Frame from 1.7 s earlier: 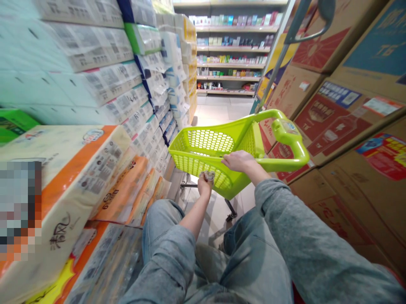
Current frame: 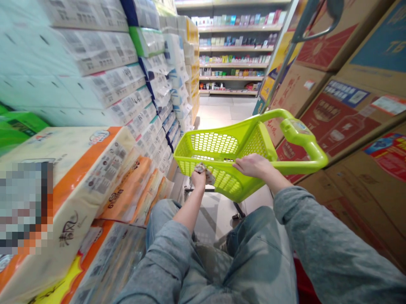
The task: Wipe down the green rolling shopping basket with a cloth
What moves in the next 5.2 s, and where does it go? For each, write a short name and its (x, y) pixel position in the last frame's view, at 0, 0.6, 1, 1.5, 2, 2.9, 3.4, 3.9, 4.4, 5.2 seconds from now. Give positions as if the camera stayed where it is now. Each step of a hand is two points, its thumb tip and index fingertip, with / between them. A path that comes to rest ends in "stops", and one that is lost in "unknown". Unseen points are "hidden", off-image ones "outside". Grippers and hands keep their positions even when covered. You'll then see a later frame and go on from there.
patterned gray cloth: (204, 173) (201, 170) (201, 172) (201, 174) (193, 177) (192, 174) (193, 177) (197, 175) (200, 174) (191, 181)
right hand: (234, 164)/(241, 166) (234, 165)/(241, 167) (236, 166)/(243, 167) (235, 166)/(242, 167) (237, 166)/(244, 167) (218, 164)/(226, 167) (212, 164)/(218, 167) stops

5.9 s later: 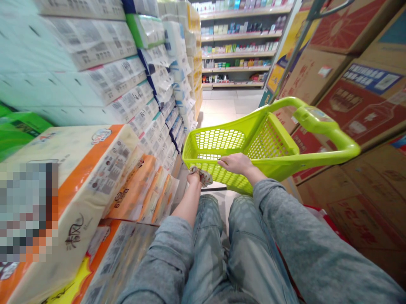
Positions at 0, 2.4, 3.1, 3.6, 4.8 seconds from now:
patterned gray cloth: (202, 176) hidden (222, 181) (219, 180) hidden

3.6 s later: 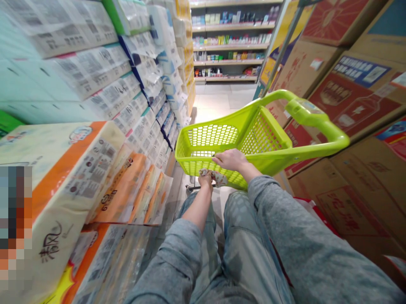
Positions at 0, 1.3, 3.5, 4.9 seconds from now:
patterned gray cloth: (213, 177) hidden (224, 180) (227, 181)

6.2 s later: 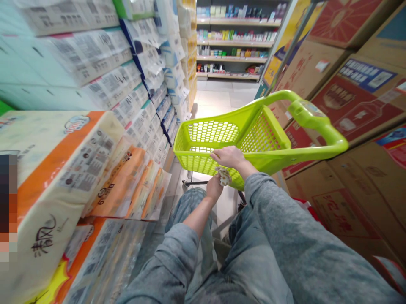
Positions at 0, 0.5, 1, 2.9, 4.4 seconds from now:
green rolling shopping basket: (237, 141) (238, 142) (239, 143) (242, 144) (245, 147)
patterned gray cloth: hidden (214, 181) (208, 175) (200, 175) (199, 163)
right hand: (210, 154)/(217, 156) (213, 156)/(219, 158) (212, 156)/(219, 157) (214, 157)/(221, 159) (219, 160)/(224, 163)

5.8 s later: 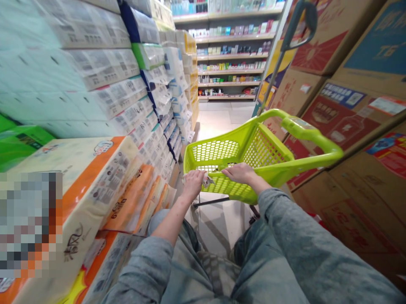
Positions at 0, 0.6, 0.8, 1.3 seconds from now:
green rolling shopping basket: (242, 159) (239, 158) (236, 157) (231, 156)
patterned gray cloth: (203, 179) (198, 184) (203, 186) (221, 189)
left hand: (204, 178)/(205, 173) (197, 181)/(198, 177) (200, 185)/(201, 181) (217, 190)/(216, 188)
right hand: (223, 171)/(228, 175) (223, 172)/(227, 174) (225, 170)/(225, 165) (236, 165)/(234, 161)

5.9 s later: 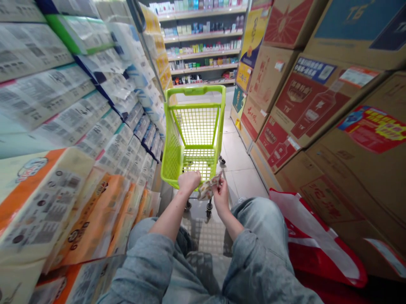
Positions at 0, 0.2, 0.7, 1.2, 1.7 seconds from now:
patterned gray cloth: (210, 187) (213, 182) (215, 177) (222, 149) (228, 145)
right hand: (214, 182)/(216, 180) (217, 177)/(217, 177) (217, 174)/(216, 175) (224, 144)/(225, 142) (230, 141)/(227, 142)

